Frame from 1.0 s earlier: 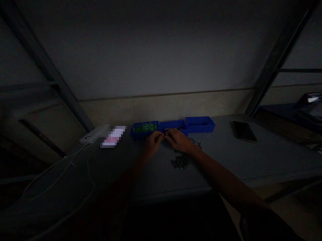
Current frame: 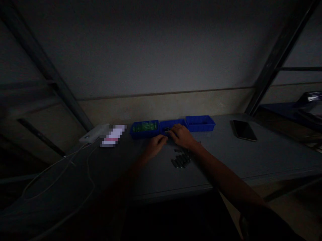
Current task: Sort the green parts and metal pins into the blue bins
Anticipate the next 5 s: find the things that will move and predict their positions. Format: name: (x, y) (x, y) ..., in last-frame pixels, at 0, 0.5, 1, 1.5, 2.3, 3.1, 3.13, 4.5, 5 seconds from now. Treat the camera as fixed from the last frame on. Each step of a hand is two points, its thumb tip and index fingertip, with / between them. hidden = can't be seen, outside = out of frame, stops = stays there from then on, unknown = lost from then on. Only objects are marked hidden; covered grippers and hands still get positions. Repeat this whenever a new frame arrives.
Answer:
left hand: (167, 138)/(168, 142) (176, 149)/(177, 150) (162, 134)/(163, 141) (164, 136)/(164, 134) (164, 135)/(164, 136) (177, 147)/(181, 143) (178, 148)/(181, 144) (162, 133)/(163, 131) (167, 137)/(167, 135)
right hand: (169, 132)/(170, 134) (176, 127)/(177, 127) (167, 139)/(166, 136) (166, 134)/(168, 137) (165, 134)/(167, 136) (182, 122)/(183, 122) (182, 122)/(183, 122) (165, 143)/(163, 139) (168, 135)/(169, 139)

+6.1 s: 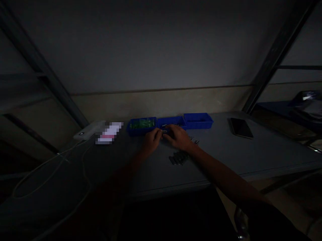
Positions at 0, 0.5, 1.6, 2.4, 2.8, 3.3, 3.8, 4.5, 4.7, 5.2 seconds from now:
left hand: (162, 131)/(163, 136) (163, 132)/(164, 135) (165, 140)/(166, 142) (162, 130)/(160, 140) (167, 142)/(170, 138) (164, 135)/(165, 139) (165, 133)/(165, 135) (169, 139)/(170, 140) (167, 136)/(167, 137) (164, 131)/(165, 133)
right hand: (164, 135)/(164, 129) (165, 133)/(166, 134) (168, 133)/(169, 131) (166, 133)/(168, 135) (196, 112)/(197, 118) (169, 136)/(170, 135) (170, 130)/(172, 133) (195, 115)/(197, 119) (180, 122)/(181, 122) (170, 133)/(170, 134)

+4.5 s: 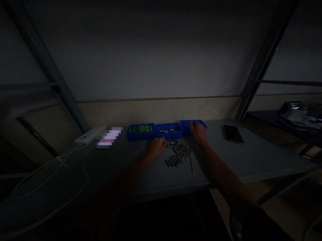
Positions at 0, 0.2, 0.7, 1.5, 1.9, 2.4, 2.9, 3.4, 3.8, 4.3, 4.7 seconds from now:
left hand: (166, 144)/(166, 144) (164, 141)/(164, 142) (161, 135)/(162, 138) (170, 150)/(170, 147) (163, 137)/(166, 143) (164, 139)/(165, 136) (167, 144)/(168, 142) (166, 145)/(167, 146) (159, 137)/(161, 141) (163, 137)/(165, 139) (167, 141)/(168, 143)
right hand: (190, 121)/(192, 125) (176, 127)/(178, 128) (166, 137)/(167, 139) (192, 120)/(193, 125) (166, 140)/(165, 135) (166, 137)/(166, 140) (171, 131)/(172, 132) (174, 130)/(176, 130) (164, 139)/(165, 139) (166, 135)/(167, 137) (179, 124)/(180, 129)

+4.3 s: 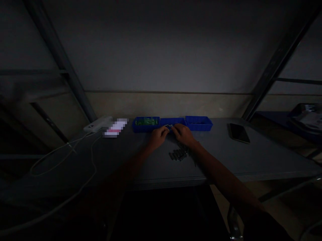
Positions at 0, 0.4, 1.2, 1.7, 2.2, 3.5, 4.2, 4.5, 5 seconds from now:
small metal pin: hidden hidden hidden hidden hidden (171, 134) (171, 130) (172, 130) (172, 127)
right hand: (172, 129)/(172, 131) (185, 119)/(186, 124) (175, 132)/(173, 132) (174, 130)/(173, 131) (174, 129)/(173, 129) (174, 132)/(175, 132) (174, 131)/(174, 134) (175, 131)/(174, 132) (175, 128)/(174, 131)

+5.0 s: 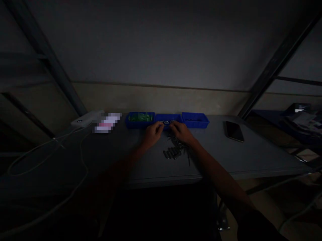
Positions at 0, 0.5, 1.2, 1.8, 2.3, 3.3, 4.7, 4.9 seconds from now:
left hand: (164, 126)/(164, 128) (164, 126)/(165, 131) (162, 126)/(163, 128) (163, 126)/(164, 130) (171, 140)/(170, 139) (164, 127)/(166, 129) (164, 130)/(166, 133) (164, 128)/(165, 129)
right hand: (170, 126)/(169, 129) (171, 127)/(170, 127) (168, 128)/(168, 128) (168, 126)/(170, 130) (187, 117)/(189, 119) (169, 127)/(170, 130) (168, 132)/(167, 132) (170, 129)/(170, 132)

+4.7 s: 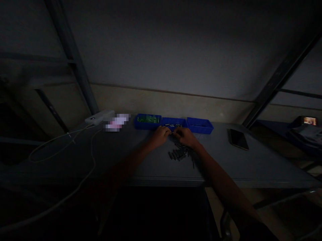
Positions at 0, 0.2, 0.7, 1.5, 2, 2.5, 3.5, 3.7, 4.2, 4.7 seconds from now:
left hand: (170, 131)/(171, 134) (170, 130)/(171, 131) (168, 127)/(168, 132) (174, 141)/(174, 142) (170, 130)/(170, 132) (169, 128)/(170, 132) (172, 144)/(176, 142) (170, 144)/(174, 142) (167, 136)/(170, 137) (171, 130)/(171, 133)
right hand: (174, 134)/(173, 134) (176, 130)/(176, 134) (175, 132)/(174, 132) (186, 122)/(186, 127) (175, 131)/(175, 132) (174, 131)/(174, 131) (174, 132)/(175, 134) (174, 134)/(176, 136) (176, 134)/(175, 136) (176, 130)/(176, 130)

